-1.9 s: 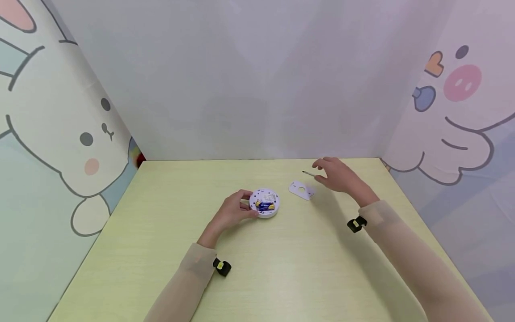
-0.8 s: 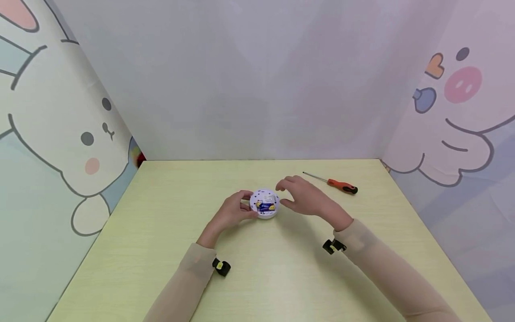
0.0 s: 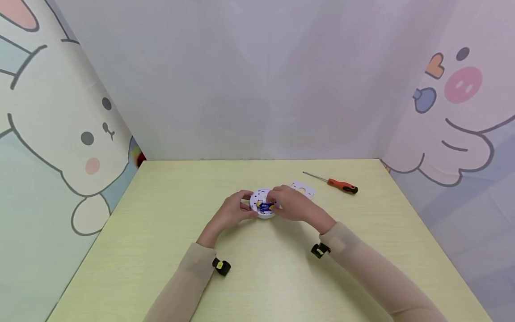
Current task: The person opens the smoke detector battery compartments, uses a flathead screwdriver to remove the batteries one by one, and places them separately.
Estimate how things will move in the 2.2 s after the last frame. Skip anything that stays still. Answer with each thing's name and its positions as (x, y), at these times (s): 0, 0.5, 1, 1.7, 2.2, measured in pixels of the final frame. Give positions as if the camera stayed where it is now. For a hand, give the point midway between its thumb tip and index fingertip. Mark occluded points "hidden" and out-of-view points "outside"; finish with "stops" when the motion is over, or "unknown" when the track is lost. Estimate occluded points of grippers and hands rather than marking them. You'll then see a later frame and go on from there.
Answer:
blue and yellow battery: (266, 208) (265, 209) (266, 209) (270, 209) (282, 200)
right hand: (270, 209) (269, 210) (270, 210) (274, 210) (286, 203)

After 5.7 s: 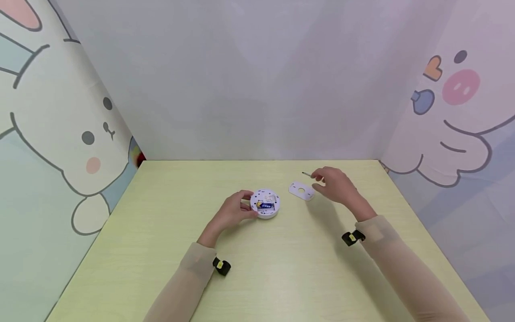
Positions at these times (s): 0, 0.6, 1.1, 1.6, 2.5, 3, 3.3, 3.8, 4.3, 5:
blue and yellow battery: (265, 205) (265, 205) (265, 205) (265, 205) (265, 203) (264, 203) (266, 200) (286, 189) (314, 184) (329, 190)
right hand: (315, 183) (289, 189) (273, 196) (265, 204) (263, 207) (262, 207) (264, 203) (285, 192) (315, 187) (331, 194)

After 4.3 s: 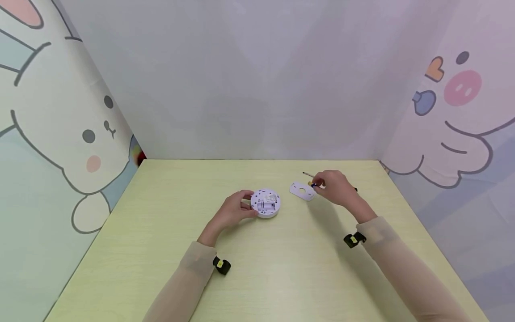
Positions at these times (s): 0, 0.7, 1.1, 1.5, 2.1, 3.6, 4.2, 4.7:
blue and yellow battery: (315, 184) (330, 190) (329, 191) (329, 191) (330, 188) hidden (334, 188) (334, 188)
right hand: (316, 187) (332, 194) (331, 195) (331, 194) (330, 189) (301, 188) stops

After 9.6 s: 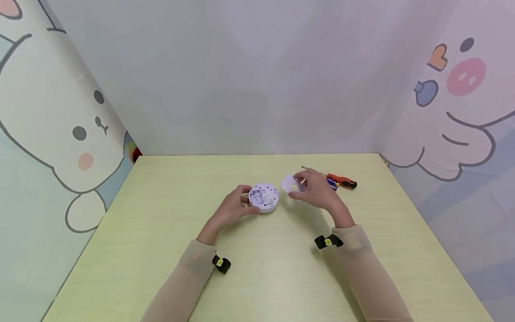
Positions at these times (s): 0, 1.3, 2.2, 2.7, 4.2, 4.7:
white plastic cover plate: (291, 183) (268, 192) (265, 193) stops
right hand: (292, 188) (267, 196) (262, 197) stops

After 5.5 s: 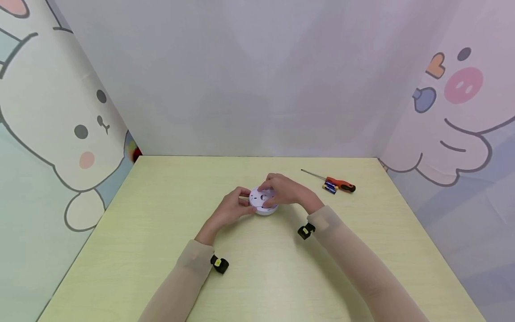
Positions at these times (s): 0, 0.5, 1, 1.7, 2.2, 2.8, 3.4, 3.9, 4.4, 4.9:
right hand: (261, 201) (266, 198) (271, 200) (270, 202) (271, 202) (272, 201) (278, 196) (279, 201) (276, 207) (275, 207)

